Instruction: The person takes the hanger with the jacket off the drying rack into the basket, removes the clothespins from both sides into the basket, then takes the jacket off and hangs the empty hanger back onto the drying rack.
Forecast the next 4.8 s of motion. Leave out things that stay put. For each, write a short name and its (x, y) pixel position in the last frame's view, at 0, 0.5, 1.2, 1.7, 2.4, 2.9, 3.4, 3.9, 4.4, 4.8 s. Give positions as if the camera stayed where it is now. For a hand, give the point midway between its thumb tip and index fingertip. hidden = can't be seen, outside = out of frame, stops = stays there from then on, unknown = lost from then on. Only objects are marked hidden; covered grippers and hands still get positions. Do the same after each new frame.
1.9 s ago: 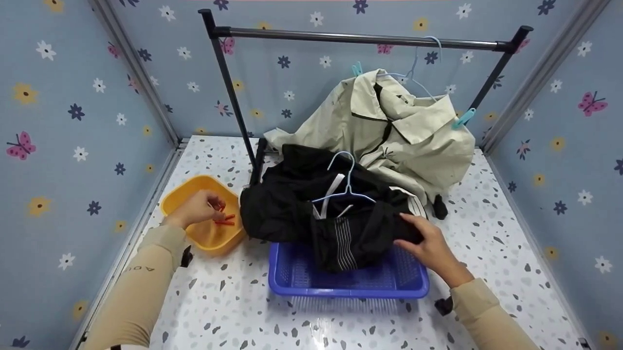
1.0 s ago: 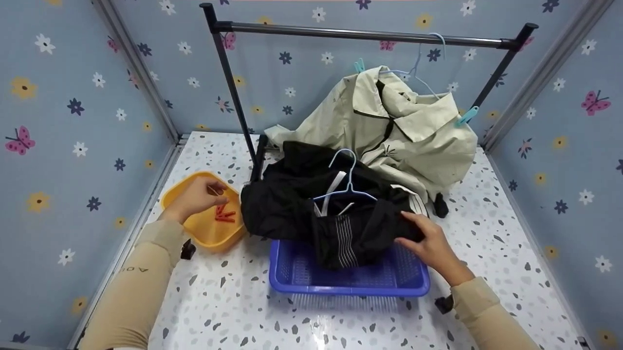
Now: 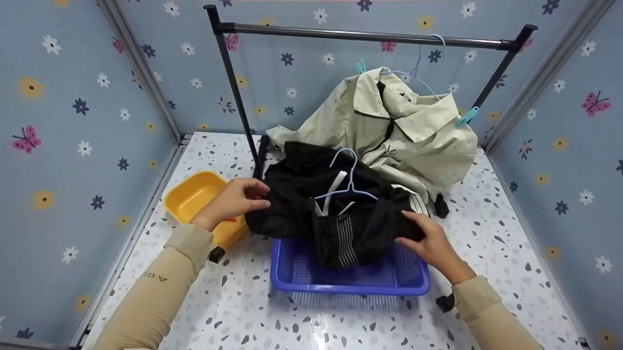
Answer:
black jacket with white stripes: (331, 206) (332, 206) (331, 207) (331, 207) (332, 208) (331, 209) (333, 208) (337, 202) (341, 199) (343, 198)
light blue wire hanger: (349, 193) (349, 193) (349, 193) (349, 193) (349, 193) (349, 193) (349, 193) (358, 182) (370, 177) (377, 173)
left hand: (263, 194) (280, 204) (280, 207) (281, 208) (281, 207) (281, 207) (283, 205) (278, 204) (273, 202) (273, 205)
right hand: (392, 222) (392, 220) (391, 218) (388, 211) (370, 187) (352, 182) (342, 183) (355, 177) (371, 170) (380, 164)

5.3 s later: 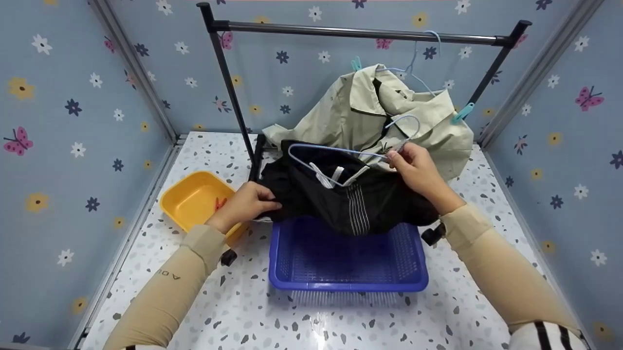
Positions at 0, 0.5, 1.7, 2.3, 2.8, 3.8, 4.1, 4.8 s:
black jacket with white stripes: (343, 193) (341, 197) (330, 206) (330, 206) (330, 206) (330, 206) (330, 206) (335, 210)
light blue wire hanger: (370, 165) (363, 165) (329, 159) (325, 169) (312, 164) (306, 136) (319, 125) (333, 96)
left hand: (270, 204) (276, 204) (250, 154) (256, 153) (237, 146) (218, 130) (229, 145) (275, 198)
right hand: (383, 152) (374, 152) (339, 141) (329, 151) (336, 150) (363, 148) (376, 141) (387, 118)

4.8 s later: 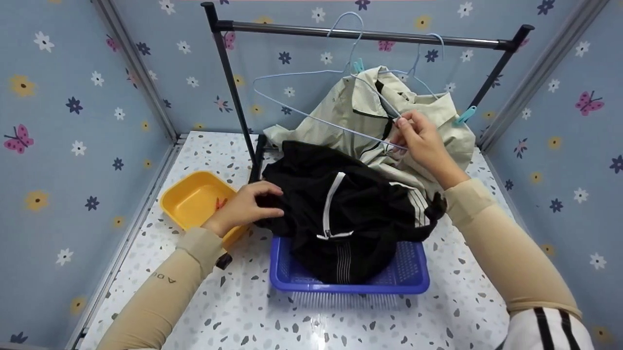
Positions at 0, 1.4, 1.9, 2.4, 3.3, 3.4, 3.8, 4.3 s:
light blue wire hanger: (336, 97) (334, 100) (337, 102) (351, 99) (347, 103) stops
left hand: (276, 199) (273, 217) (271, 196) (269, 178) (269, 180) (269, 181) (270, 187) (269, 178)
right hand: (390, 120) (377, 115) (377, 122) (382, 128) (386, 171) (385, 175) (382, 185) (384, 182)

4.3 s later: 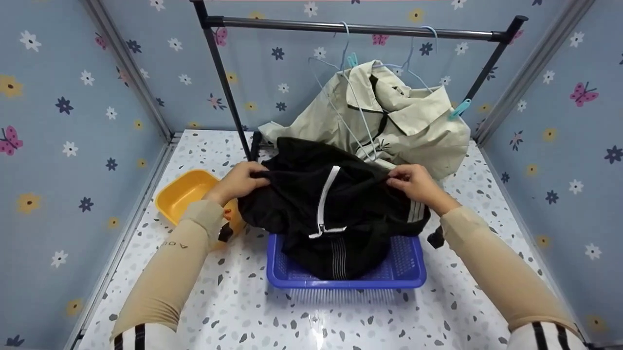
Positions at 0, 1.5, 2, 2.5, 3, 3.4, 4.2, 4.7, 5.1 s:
black jacket with white stripes: (333, 206) (330, 218) (333, 219) (333, 217) (333, 217) (334, 218) (338, 216) (343, 223) (339, 224)
left hand: (265, 175) (311, 230) (306, 197) (274, 186) (276, 193) (265, 192) (294, 164) (319, 193) (328, 230)
right hand: (380, 177) (363, 238) (354, 208) (337, 179) (329, 181) (334, 176) (354, 168) (369, 207) (362, 239)

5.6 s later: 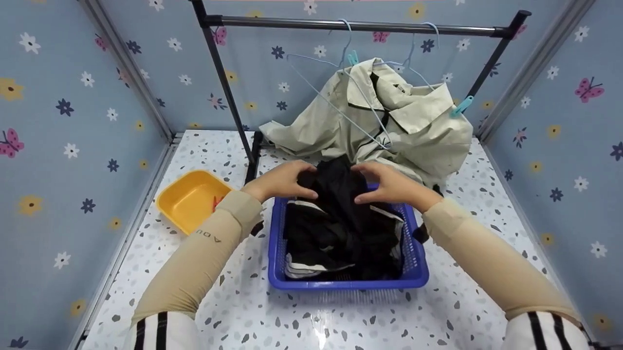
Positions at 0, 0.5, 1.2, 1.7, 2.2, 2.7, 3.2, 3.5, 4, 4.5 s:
black jacket with white stripes: (342, 226) (342, 227) (342, 227) (342, 232) (345, 237) stops
left hand: (309, 179) (303, 187) (304, 171) (312, 201) (326, 241) (331, 244) (334, 248) (335, 242) (322, 183) (324, 205)
right hand: (347, 181) (335, 181) (347, 170) (349, 213) (352, 244) (350, 189) (346, 183) (349, 177) (359, 199) (367, 230)

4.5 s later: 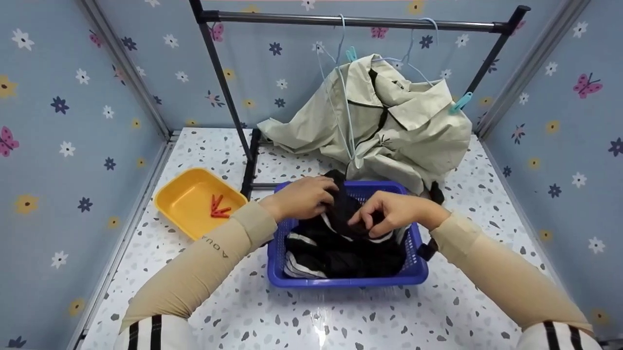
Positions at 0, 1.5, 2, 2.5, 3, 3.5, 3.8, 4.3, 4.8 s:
left hand: (323, 203) (325, 254) (318, 249) (330, 219) (328, 243) (324, 240) (307, 245) (310, 252) (310, 253)
right hand: (366, 228) (359, 253) (358, 251) (340, 226) (342, 241) (349, 242) (368, 249) (368, 256) (366, 256)

